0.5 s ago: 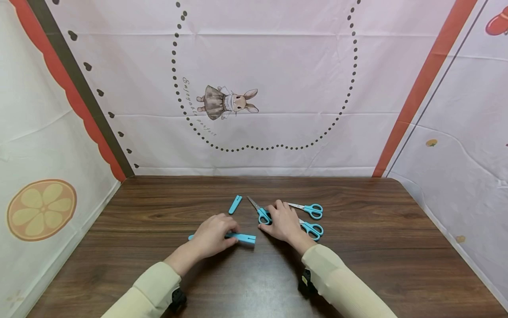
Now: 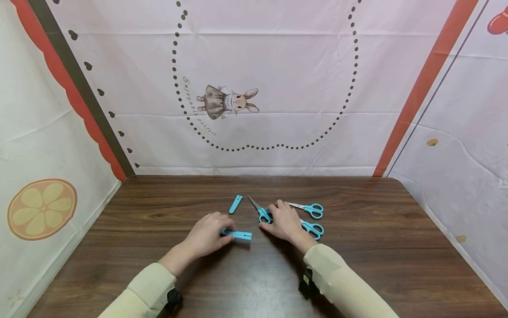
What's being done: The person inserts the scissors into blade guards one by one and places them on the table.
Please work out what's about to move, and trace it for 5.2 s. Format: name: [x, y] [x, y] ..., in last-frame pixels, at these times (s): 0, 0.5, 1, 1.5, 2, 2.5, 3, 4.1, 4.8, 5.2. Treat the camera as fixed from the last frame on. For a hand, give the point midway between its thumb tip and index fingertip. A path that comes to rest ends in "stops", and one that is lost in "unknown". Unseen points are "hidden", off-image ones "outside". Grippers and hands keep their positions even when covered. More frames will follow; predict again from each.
light blue blade guard: [239, 235] [236, 233] [233, 231] [231, 229] [229, 225] [227, 222] [227, 219] [232, 218] stops
blue-handled scissors: [262, 212] [263, 211] [264, 211] [265, 209] [267, 211] [270, 213] [271, 215] [273, 223] stops
left hand: [232, 236] [228, 235] [225, 234] [223, 231] [221, 228] [219, 224] [219, 222] [224, 221] stops
right hand: [260, 217] [261, 215] [262, 214] [263, 212] [264, 215] [269, 217] [272, 220] [274, 228] stops

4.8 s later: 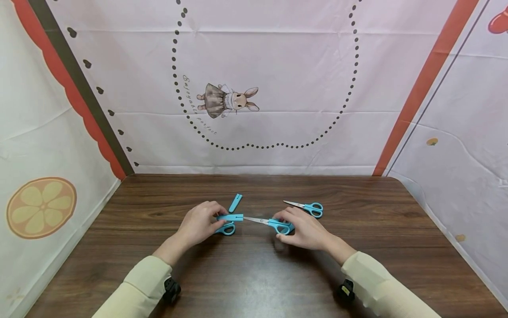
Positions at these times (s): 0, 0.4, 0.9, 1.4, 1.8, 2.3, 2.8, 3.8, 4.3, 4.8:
light blue blade guard: [230, 217] [232, 218] [236, 220] [240, 220] [243, 221] stops
left hand: [223, 220] [225, 221] [228, 223] [232, 224] stops

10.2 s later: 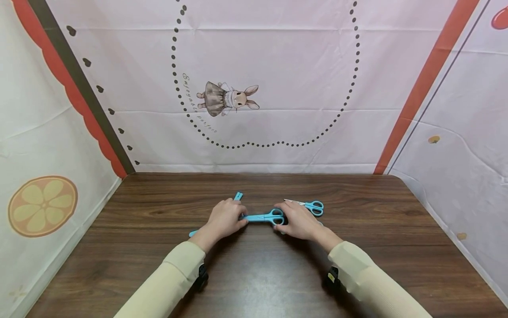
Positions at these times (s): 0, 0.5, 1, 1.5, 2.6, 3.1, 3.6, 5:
left hand: [243, 220] [243, 219] [243, 217] [243, 217] [242, 212] [237, 207] [232, 205] [233, 205]
right hand: [271, 217] [271, 216] [271, 215] [272, 216] [273, 212] [274, 211] [277, 212] [299, 211]

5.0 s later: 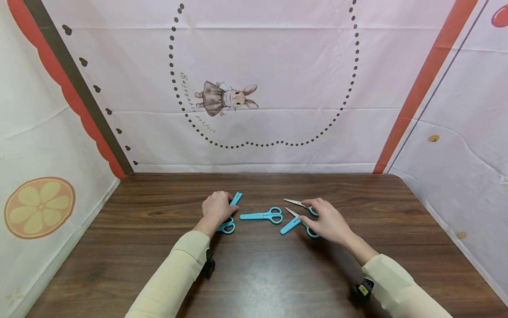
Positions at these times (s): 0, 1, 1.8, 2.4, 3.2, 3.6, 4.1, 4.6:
light blue blade guard: [236, 200] [234, 200] [238, 200] [236, 203] [237, 205] [235, 206] [236, 208] [234, 211]
left hand: [232, 205] [228, 205] [230, 205] [228, 207] [228, 209] [226, 210] [227, 213] [226, 215]
right hand: [298, 211] [303, 225] [304, 228] [306, 229] [308, 227] [308, 226] [305, 221] [298, 218]

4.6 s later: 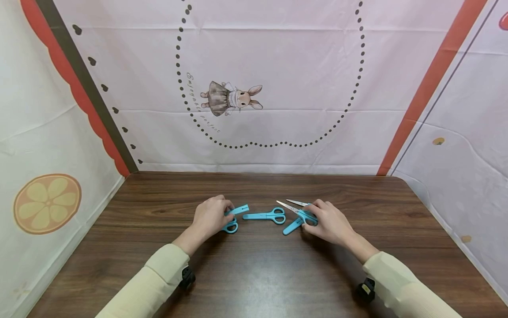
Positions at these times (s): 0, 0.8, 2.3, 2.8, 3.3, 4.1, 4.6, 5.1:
light blue blade guard: [238, 210] [237, 212] [243, 217] [245, 219] [248, 221] stops
blue-handled scissors: [300, 213] [289, 213] [280, 219] [281, 221] [277, 221] [272, 219] stops
left hand: [230, 214] [229, 215] [235, 219] [237, 221] stops
right hand: [301, 219] [289, 218] [280, 223] [279, 224] [275, 225] [271, 220] stops

